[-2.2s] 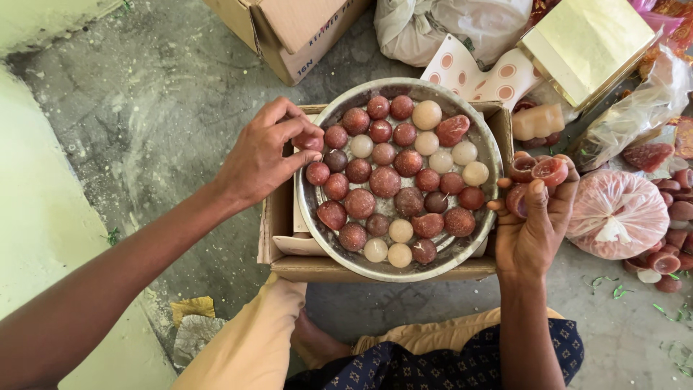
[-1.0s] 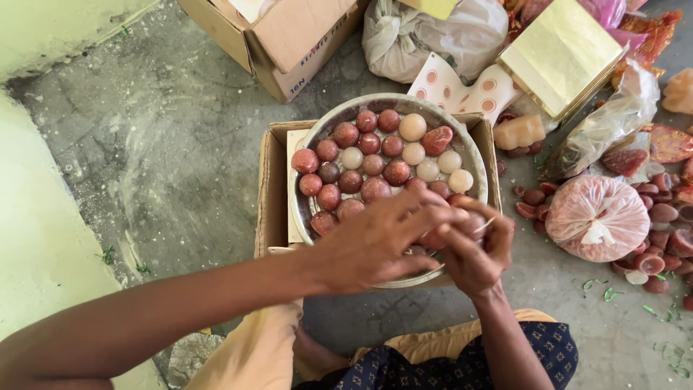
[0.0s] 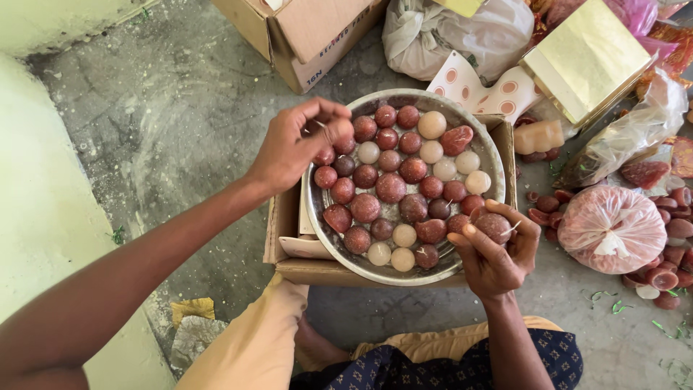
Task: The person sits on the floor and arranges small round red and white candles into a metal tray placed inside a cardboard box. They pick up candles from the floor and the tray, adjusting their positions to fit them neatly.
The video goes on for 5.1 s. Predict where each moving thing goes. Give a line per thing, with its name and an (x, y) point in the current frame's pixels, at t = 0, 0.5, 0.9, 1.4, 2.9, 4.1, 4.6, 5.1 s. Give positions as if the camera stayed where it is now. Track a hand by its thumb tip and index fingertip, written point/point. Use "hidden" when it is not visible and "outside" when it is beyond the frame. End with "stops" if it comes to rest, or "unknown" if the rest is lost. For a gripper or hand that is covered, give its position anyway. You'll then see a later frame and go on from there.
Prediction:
small round red candle: (339, 132) (322, 197) stops
dusky red candle with wick: (493, 229) (492, 228) (490, 228) (487, 230) (357, 150) stops
round red candle with short wick: hidden hidden hidden hidden (454, 230) (453, 232) (434, 232) (374, 136)
left hand: (346, 132)/(347, 121) (317, 217)/(325, 204) (324, 208)/(346, 191) (337, 217)/(348, 195) (355, 170)/(358, 142) (426, 251)/(433, 208) (442, 254)/(447, 220) (385, 152)/(389, 134)
right hand: (447, 236)/(469, 228) (448, 233)/(470, 228) (449, 231)/(467, 229) (450, 231)/(460, 232) (433, 238)/(460, 234) (430, 241)/(478, 241) (429, 267)/(475, 252) (433, 261)/(465, 235)

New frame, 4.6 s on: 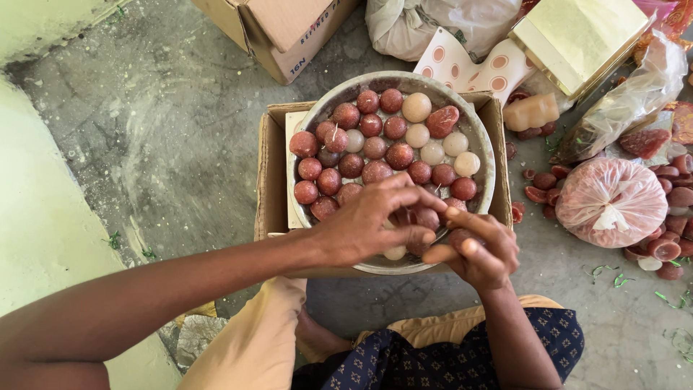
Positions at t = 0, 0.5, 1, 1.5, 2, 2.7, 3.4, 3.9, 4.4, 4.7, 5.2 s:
round red candle with short wick: (426, 220) (360, 123) stops
large round red candle: hidden hidden hidden hidden hidden (466, 251) (392, 177) (348, 167) (347, 171) (352, 170) (368, 156)
left hand: (435, 242)/(440, 206) (373, 140)/(375, 121) (361, 139)/(369, 115) (361, 145)/(371, 118) (375, 150)/(378, 112) (453, 257)/(482, 249) (402, 215)/(401, 167) (349, 187)/(366, 154) (340, 194)/(359, 162) (348, 198)/(365, 161) (363, 189)/(364, 153)
right hand: (424, 255)/(468, 238) (427, 249)/(457, 221) (425, 248)/(455, 222) (424, 249)/(452, 222) (430, 261)/(460, 221) (466, 296)/(501, 244) (470, 294)/(483, 231) (466, 287)/(462, 221) (463, 284)/(454, 221) (534, 275)/(514, 217) (513, 195)/(519, 173)

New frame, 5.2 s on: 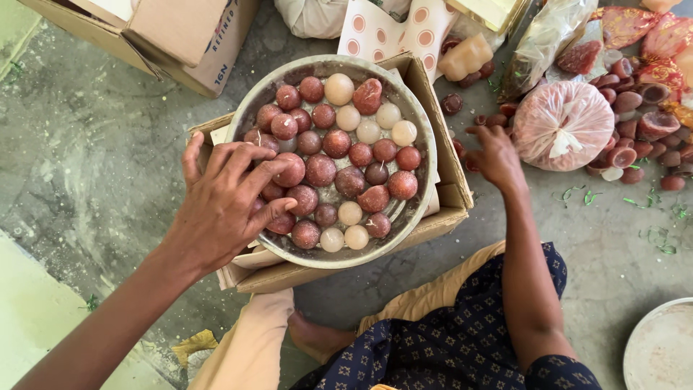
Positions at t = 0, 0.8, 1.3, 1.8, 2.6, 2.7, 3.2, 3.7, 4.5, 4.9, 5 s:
dark red hollow candle: hidden hidden hidden hidden (395, 224) (382, 232) (242, 170) (276, 223) (268, 231) stops
large lumpy red candle: hidden hidden hidden hidden (409, 259) (395, 267) (467, 144) (477, 139) (457, 153) (439, 162) (429, 168)
left hand: (292, 204)/(284, 166) (294, 203)/(290, 167) (289, 204)/(283, 170) (287, 204)/(281, 171) (371, 270)/(373, 199) (371, 275)/(384, 209) (274, 196)/(245, 152) (290, 245)/(288, 199) (274, 253)/(278, 207) stops
right hand: (470, 151)/(471, 127) (454, 145)/(455, 127) (465, 114)/(468, 106) (446, 128)/(451, 110) (439, 198)/(381, 215) (415, 203)/(359, 231) (481, 166)/(500, 116) (506, 142)/(499, 120) (468, 178)/(481, 135) (447, 184)/(460, 143) (437, 190)/(448, 145)

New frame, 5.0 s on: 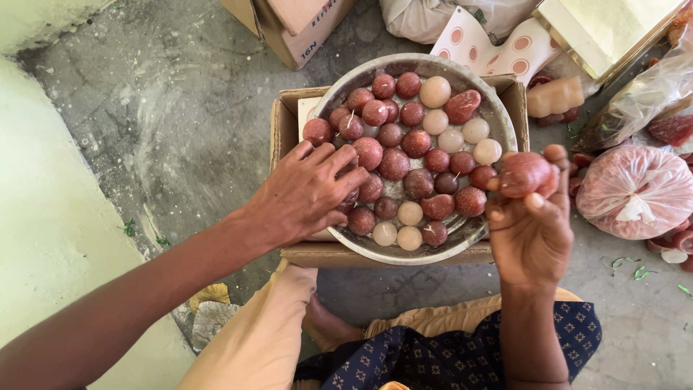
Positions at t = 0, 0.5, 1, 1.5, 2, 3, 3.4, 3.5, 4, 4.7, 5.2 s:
bright red wax chunk: hidden (476, 199) (422, 190) (382, 140) (399, 190) (394, 197) hidden hidden hidden (391, 188) (391, 188)
large lumpy red candle: (525, 175) (451, 199) (451, 212) (505, 195) (513, 196) (457, 181) (425, 202) (427, 200) (437, 201) (400, 140) (392, 116)
left hand: (343, 223)/(362, 175) (411, 229)/(434, 184) (417, 214)/(423, 176) (391, 160)/(384, 118) (390, 194)/(417, 174) (404, 216)/(417, 179) (421, 233)/(437, 183) (421, 231)/(440, 181) (417, 223)/(436, 191) (398, 161)/(387, 143) (404, 142)/(390, 102)
right hand: (532, 197)/(551, 158) (479, 212)/(469, 175) (461, 218)/(444, 190) (521, 196)/(508, 180) (527, 197)/(517, 180) (514, 202)/(469, 148) (468, 224)/(432, 166) (456, 231)/(434, 166) (453, 217)/(450, 177) (528, 199)/(513, 190) (534, 205)/(518, 204)

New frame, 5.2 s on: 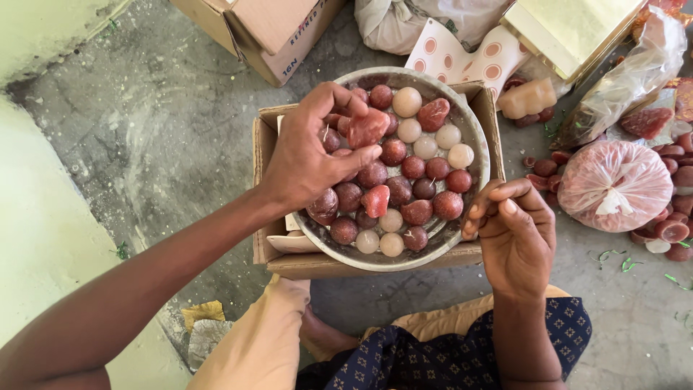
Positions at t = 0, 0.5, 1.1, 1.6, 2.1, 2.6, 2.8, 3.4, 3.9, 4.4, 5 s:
large lumpy red candle: (366, 127) (380, 132) stops
knotted plastic bag with pink contents: (614, 186) (614, 186) (614, 186) (614, 186) (601, 177) (615, 199) (578, 226) (473, 281) stops
left hand: (378, 151)/(362, 114) (388, 153)/(386, 120) (382, 154)/(384, 105) (329, 130)/(321, 93) (319, 138)/(315, 110) (319, 134)/(316, 108) (319, 134)/(316, 109) (317, 136)/(315, 110) (316, 136)/(314, 110) (310, 144)/(309, 118) (446, 238)/(461, 189)
right hand: (509, 205)/(495, 204) (505, 205)/(492, 206) (489, 208)/(475, 205) (610, 152)/(607, 148) (615, 185)/(609, 182) (663, 209)/(651, 190) (643, 236)/(636, 219) (539, 158)/(575, 148) (522, 164)/(547, 147) (596, 136)/(593, 132) (473, 206)/(417, 211)

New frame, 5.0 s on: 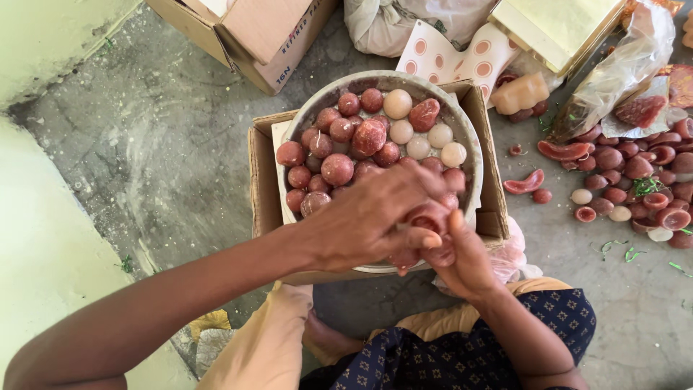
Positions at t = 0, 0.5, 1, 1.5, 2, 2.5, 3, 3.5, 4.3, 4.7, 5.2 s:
red dome candle: (429, 218) (339, 100) (345, 95) (402, 125) stops
white dome candle: hidden (495, 176) (499, 176) (522, 171) (504, 175) (472, 183) (430, 164) (415, 167) (393, 170) stops
speckled red candle: hidden (469, 200) (471, 198) (478, 194) (476, 194) (449, 203) (453, 207) (471, 203) (455, 209) (445, 221) (363, 84)
wide red candle with white wick: (439, 251) (510, 212) (507, 217) (510, 218) (505, 218) (483, 228) (484, 230) (499, 226) (475, 238) (467, 250) (482, 243)
left hand: (434, 240)/(448, 189) (334, 78)/(356, 79) (362, 113)/(354, 78) (406, 146)/(408, 115) (402, 147)/(411, 116) (451, 195)/(464, 157) (435, 187)/(446, 161) (390, 175)/(410, 159) (446, 248)/(459, 196) (447, 251)/(458, 203) (366, 100)/(366, 73)
right hand: (464, 205)/(409, 212) (549, 172)/(497, 171) (523, 185)/(507, 155) (547, 178)/(508, 151) (526, 183)/(503, 150) (479, 199)/(474, 152) (490, 201)/(469, 165) (509, 194)/(492, 163) (522, 182)/(470, 171) (508, 189)/(449, 177) (523, 185)/(471, 178)

